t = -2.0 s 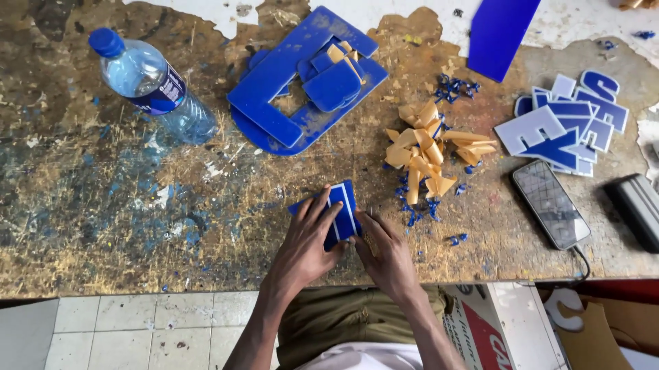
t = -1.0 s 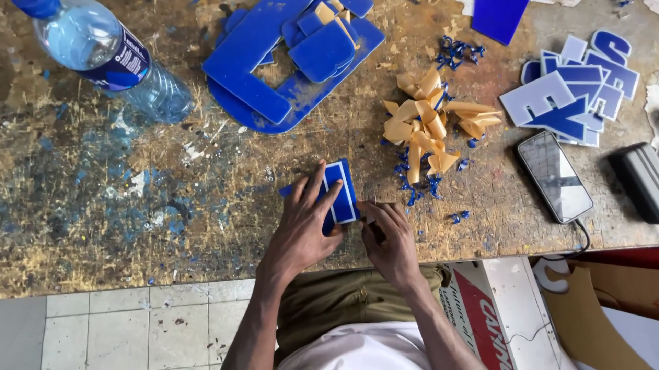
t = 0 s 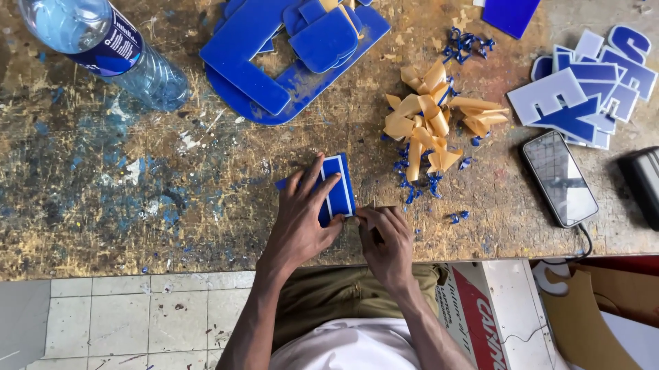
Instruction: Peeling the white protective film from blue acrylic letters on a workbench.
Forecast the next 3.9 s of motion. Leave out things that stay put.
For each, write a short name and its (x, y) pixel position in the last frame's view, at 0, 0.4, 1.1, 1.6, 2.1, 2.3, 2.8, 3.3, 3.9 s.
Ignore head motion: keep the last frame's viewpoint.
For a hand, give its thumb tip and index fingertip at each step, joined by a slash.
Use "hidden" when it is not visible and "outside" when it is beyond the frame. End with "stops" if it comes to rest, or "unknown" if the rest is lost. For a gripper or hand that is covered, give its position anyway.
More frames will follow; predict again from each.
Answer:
small metal razor blade: (355, 215) (395, 218) (388, 220) (359, 217) stops
right hand: (359, 218)/(354, 211) (389, 228)/(382, 210) (396, 221)/(398, 205) (367, 227)/(359, 220) (366, 226)/(358, 219) (368, 225)/(358, 218) (367, 227)/(359, 222) stops

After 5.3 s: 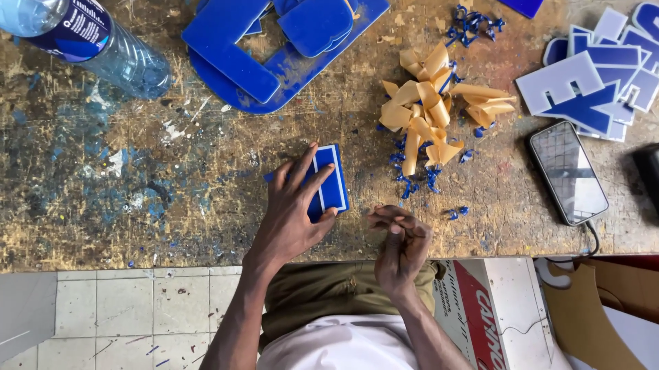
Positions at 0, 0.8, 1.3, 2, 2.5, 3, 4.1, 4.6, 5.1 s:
small metal razor blade: (379, 221) (347, 215) (346, 213) (344, 215) (344, 213) (352, 211) (341, 157) stops
right hand: (400, 226)/(397, 221) (361, 225)/(355, 222) (357, 222)/(350, 217) (356, 222)/(349, 217) (357, 222)/(350, 217) (367, 215)/(357, 213) (346, 158)/(342, 145) (345, 158)/(338, 149) (344, 162)/(339, 155)

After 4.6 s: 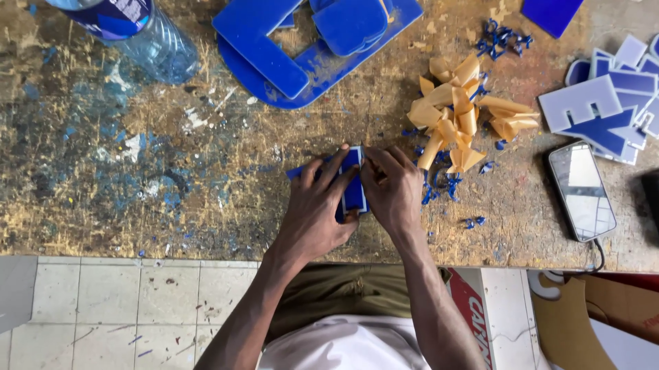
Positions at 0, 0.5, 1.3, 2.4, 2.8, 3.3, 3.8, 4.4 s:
small metal razor blade: (364, 156) (364, 160) (367, 192) (386, 209) (387, 214) (382, 224) (381, 220) (375, 229)
left hand: (350, 216)/(355, 168) (350, 216)/(356, 168) (351, 218)/(356, 170) (349, 216)/(353, 171) (344, 215)/(350, 175) (341, 213)/(351, 178) (340, 212)/(347, 185) (335, 213)/(351, 189)
right hand: (367, 161)/(361, 151) (367, 164)/(362, 157) (374, 200)/(366, 192) (391, 223)/(389, 209) (400, 218)/(397, 213) (393, 227)/(391, 223) (392, 229)/(384, 217) (387, 234)/(378, 230)

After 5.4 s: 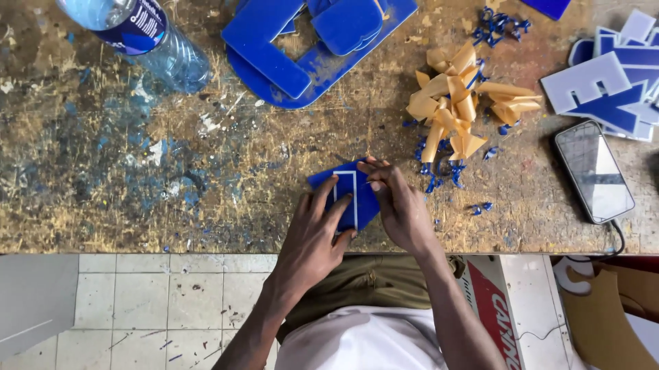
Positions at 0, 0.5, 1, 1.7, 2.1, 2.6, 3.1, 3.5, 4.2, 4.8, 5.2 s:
blue letter I with white border: (345, 200) (347, 198) (355, 194) (356, 185) (356, 187) (356, 186) (359, 186) stops
small metal razor blade: (369, 182) (389, 203) (382, 186) (374, 169) (373, 165) (372, 164) (372, 162) stops
left hand: (352, 230)/(349, 198) (356, 230)/(350, 193) (364, 223)/(360, 187) (364, 214)/(358, 178) (360, 217)/(358, 181) (362, 217)/(359, 180) (366, 215)/(361, 180) stops
right hand: (374, 181)/(368, 182) (401, 205)/(393, 199) (392, 187)/(385, 182) (380, 171)/(378, 161) (380, 170)/(375, 161) (380, 170)/(376, 163) (378, 167)/(368, 163) stops

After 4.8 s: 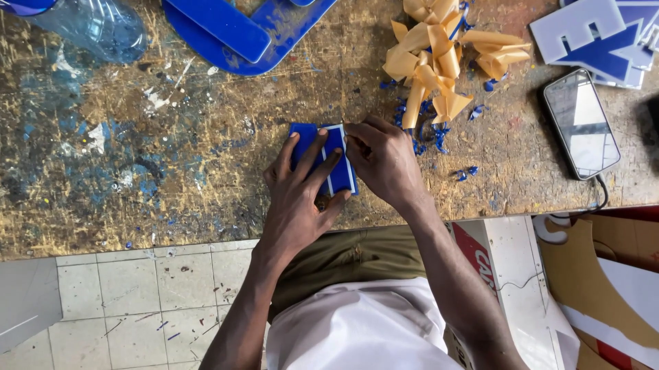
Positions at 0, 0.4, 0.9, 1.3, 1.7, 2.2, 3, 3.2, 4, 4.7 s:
blue letter I with white border: (338, 160) (339, 159) (338, 160) (338, 160) (336, 160) (337, 159) (337, 160) (338, 161) (319, 154) (297, 144)
small metal razor blade: (344, 132) (345, 129) (345, 130) (345, 131) (346, 132) (349, 143) (358, 201) (367, 199) (440, 172) (388, 169)
left hand: (348, 188)/(340, 153) (347, 190)/(339, 152) (347, 191)/(341, 151) (347, 192)/(340, 150) (346, 192)/(340, 151) (347, 193)/(340, 151) (346, 192)/(340, 151) (345, 193)/(339, 152) (297, 190)/(284, 158) (300, 168)/(283, 121)
right hand: (349, 138)/(341, 132) (351, 138)/(343, 132) (349, 138)/(342, 128) (349, 140)/(344, 133) (349, 141)/(344, 132) (355, 152)/(348, 142) (368, 218)/(357, 202) (376, 210)/(365, 194) (455, 160)/(457, 159) (398, 170)/(393, 170)

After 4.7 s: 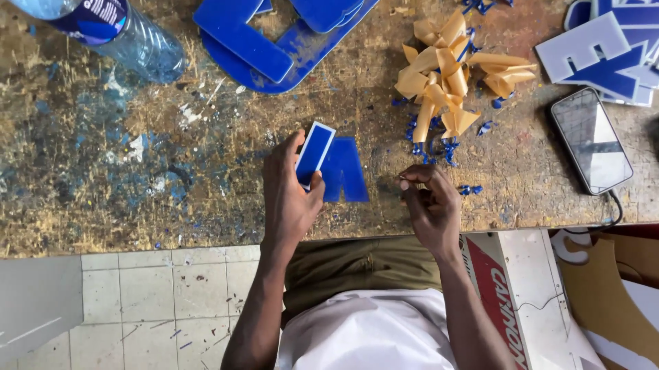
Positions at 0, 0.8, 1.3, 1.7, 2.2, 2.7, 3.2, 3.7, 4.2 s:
blue letter I with white border: (314, 155) (250, 148) (252, 146) (261, 144) (328, 170) (329, 172) (335, 174) stops
blue acrylic letter M: (335, 170) (332, 168) (335, 162) (335, 155) stops
small metal razor blade: (399, 180) (390, 200) hidden hidden hidden (351, 162) (351, 154) stops
left hand: (316, 178)/(302, 135) (333, 187)/(329, 162) (276, 157)/(260, 139) (267, 160)/(246, 136) (332, 177)/(325, 153) (333, 212)/(332, 162) (341, 211)/(336, 166) stops
right hand: (408, 181)/(404, 181) (398, 205)/(398, 200) (372, 202)/(369, 201) (374, 199)/(368, 199) (378, 194)/(376, 193) (355, 171)/(355, 160) (356, 163)/(353, 154) stops

